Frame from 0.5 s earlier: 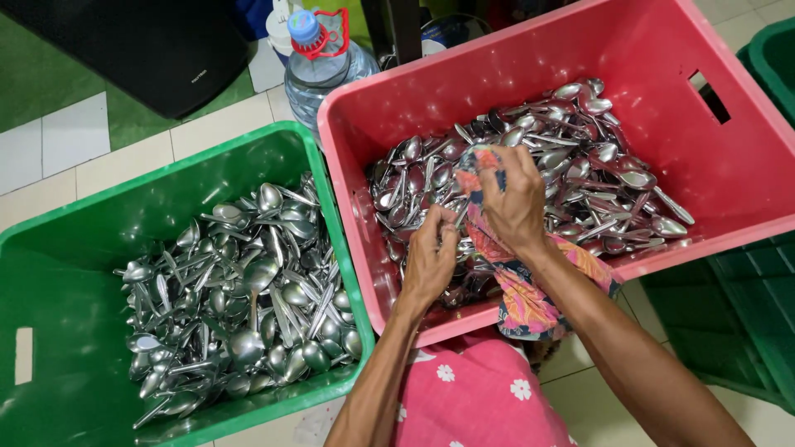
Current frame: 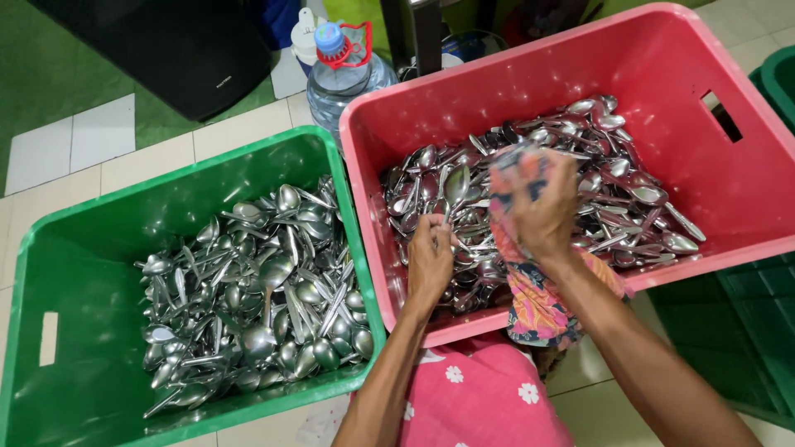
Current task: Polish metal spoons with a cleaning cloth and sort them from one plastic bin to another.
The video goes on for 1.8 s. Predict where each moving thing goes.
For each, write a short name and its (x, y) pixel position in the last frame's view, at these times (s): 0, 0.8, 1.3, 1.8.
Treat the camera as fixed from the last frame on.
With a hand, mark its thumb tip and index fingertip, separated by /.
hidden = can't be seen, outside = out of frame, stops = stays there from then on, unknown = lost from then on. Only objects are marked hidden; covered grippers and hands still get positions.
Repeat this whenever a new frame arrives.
floral cleaning cloth: (537, 267) (517, 261) (516, 272) (527, 286)
metal spoon: (453, 199) (489, 204) (486, 199) (429, 206)
left hand: (443, 229)/(450, 223) (472, 237)/(484, 239) (467, 217)/(454, 224) (408, 183)/(418, 168)
right hand: (508, 166)/(526, 157) (528, 160)/(508, 166) (463, 205)/(473, 214) (460, 207)/(467, 218)

